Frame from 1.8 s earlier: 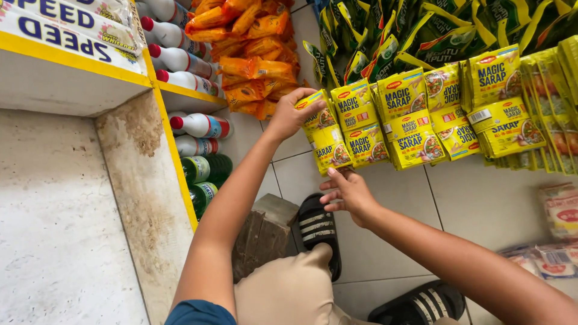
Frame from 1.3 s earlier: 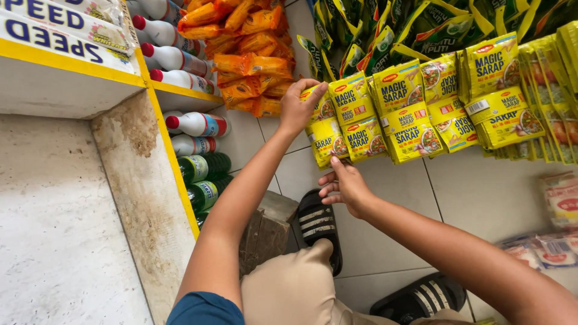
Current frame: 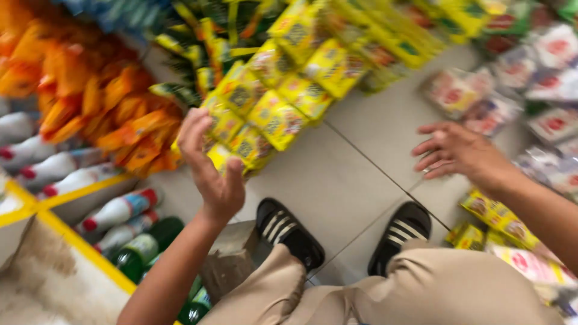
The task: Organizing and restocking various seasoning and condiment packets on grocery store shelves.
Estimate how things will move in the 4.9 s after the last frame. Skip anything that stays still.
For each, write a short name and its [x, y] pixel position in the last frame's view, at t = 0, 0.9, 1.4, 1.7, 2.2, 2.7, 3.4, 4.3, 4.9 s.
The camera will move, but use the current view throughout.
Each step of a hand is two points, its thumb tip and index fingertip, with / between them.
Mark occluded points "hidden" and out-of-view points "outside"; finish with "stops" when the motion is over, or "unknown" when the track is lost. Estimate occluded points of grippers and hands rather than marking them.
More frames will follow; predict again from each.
yellow Magic Sarap sachet bundle: [499, 217] [486, 204] [471, 170] [429, 169] [373, 172] [381, 185] [396, 208] [373, 199] [324, 119]
left hand: [237, 159]/[208, 120] [464, 202]/[443, 187] [459, 172]/[435, 150] [421, 165]/[412, 146] [352, 198]/[351, 155] [342, 207]/[349, 179] [342, 218]/[348, 208] [333, 209]/[343, 200] [291, 109]/[283, 80]
right hand: [438, 137]/[422, 134] [493, 229]/[513, 193] [463, 196]/[492, 151] [444, 187]/[435, 150] [383, 194]/[390, 144] [383, 194]/[406, 155] [406, 217]/[426, 191] [385, 208]/[384, 171] [352, 139]/[344, 126]

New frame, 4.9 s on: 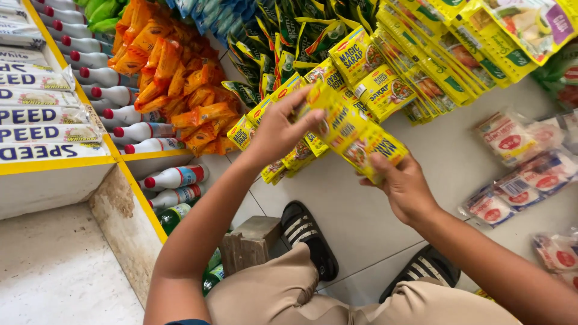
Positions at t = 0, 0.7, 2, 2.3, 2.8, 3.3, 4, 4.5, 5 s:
yellow Magic Sarap sachet bundle: [352, 132] [334, 93] [341, 93] stops
yellow Magic Sarap sachet bundle: hidden hidden hidden hidden outside outside outside [497, 240] [410, 126]
left hand: [324, 117]/[325, 93] [312, 65]/[313, 45] [508, 255]/[513, 244] outside outside outside outside [484, 243]/[495, 186] [389, 105]/[376, 68]
right hand: [376, 156]/[374, 145] [350, 159]/[360, 126] [543, 313]/[544, 301] outside outside outside outside [540, 272]/[535, 255] [430, 164]/[429, 152]

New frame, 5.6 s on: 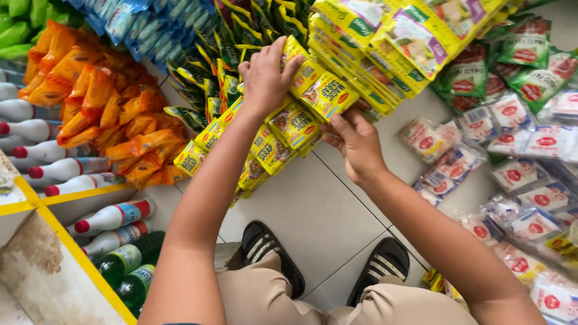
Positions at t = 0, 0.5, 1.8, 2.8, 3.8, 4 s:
blue-and-white Ajinomoto pack: [449, 169] [462, 164] [433, 164] [443, 129] [446, 123] [446, 123]
blue-and-white Ajinomoto pack: [424, 214] [424, 214] [424, 214] [424, 214] [438, 212] [453, 174]
small yellow-and-white Ajinomoto pack: [427, 139] [424, 143] [405, 200] stops
left hand: [301, 60]/[285, 37] [413, 194]/[418, 170] [435, 150]/[438, 138] [424, 142]/[432, 117] [407, 230]/[404, 216] [418, 161]/[419, 137]
right hand: [336, 115]/[333, 104] [439, 159]/[442, 152] [457, 185]/[469, 183] [452, 167]/[460, 156] [455, 210]/[461, 198] [470, 182]/[475, 178]

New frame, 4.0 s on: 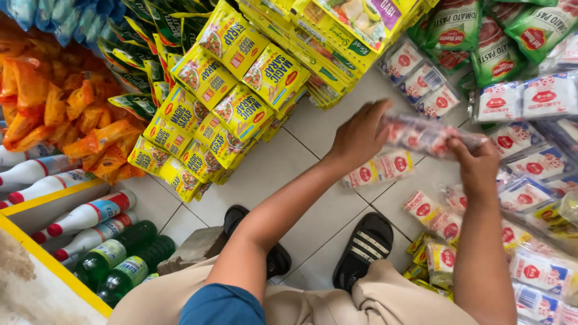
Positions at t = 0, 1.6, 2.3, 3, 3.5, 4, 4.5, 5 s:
blue-and-white Ajinomoto pack: [429, 137] [395, 113] stops
blue-and-white Ajinomoto pack: [533, 99] [536, 106] [420, 153] [360, 135] [367, 133] [365, 143] [428, 87] [428, 79]
left hand: [388, 128]/[387, 102] [470, 126]/[455, 112] [366, 150]/[363, 146] [334, 132]/[323, 115] [355, 148]/[349, 124] [339, 129]/[330, 124] [392, 78]/[386, 65] [415, 96]/[427, 68]
right hand: [449, 143]/[455, 139] [576, 107]/[569, 104] [443, 163]/[470, 141] [388, 169]/[396, 156] [379, 174]/[385, 158] [390, 169]/[400, 161] [449, 120]/[468, 115] [439, 122]/[459, 96]

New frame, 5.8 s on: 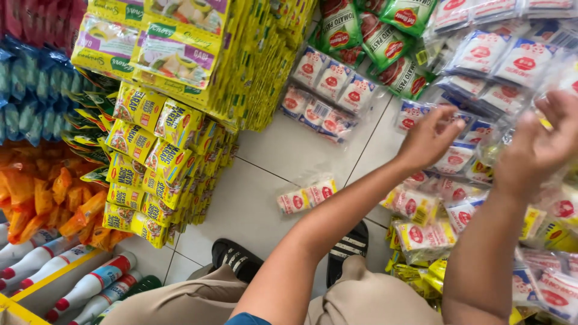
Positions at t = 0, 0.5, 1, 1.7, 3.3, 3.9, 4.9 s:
blue-and-white Ajinomoto pack: [506, 59] [494, 92] [469, 103] [333, 93] [303, 88] stops
blue-and-white Ajinomoto pack: [492, 9] [492, 9] [492, 9] [492, 9] [455, 38] [355, 113] [303, 126]
left hand: [461, 125]/[457, 112] [473, 82]/[440, 80] [432, 99]/[414, 78] [294, 76]/[293, 51] [419, 74]/[417, 26] [328, 138]/[323, 90] [291, 120]/[295, 102]
right hand: [528, 117]/[550, 98] [523, 108]/[557, 78] [475, 128]/[512, 76] [339, 124]/[357, 90] unknown

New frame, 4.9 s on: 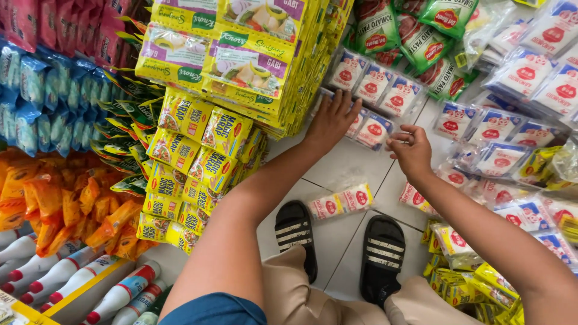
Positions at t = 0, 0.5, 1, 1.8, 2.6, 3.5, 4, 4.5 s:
small yellow-and-white Ajinomoto pack: [340, 202] [340, 202] [340, 202] [351, 204] [341, 154] [339, 146] stops
small yellow-and-white Ajinomoto pack: [420, 199] [420, 199] [420, 199] [420, 199] [420, 199] [420, 199] [444, 207] [414, 206]
left hand: [349, 116]/[358, 97] [338, 128]/[341, 123] [497, 100]/[482, 81] [384, 192]/[379, 178] [324, 194]/[327, 170] [361, 197]/[364, 176] [387, 204]/[387, 187] [380, 188]/[381, 185]
right hand: [391, 139]/[402, 127] [386, 144]/[396, 143] [518, 114]/[552, 95] [395, 206]/[393, 200] [354, 186]/[354, 167] [435, 196]/[447, 187] [449, 219]/[485, 221] [436, 211]/[449, 208]

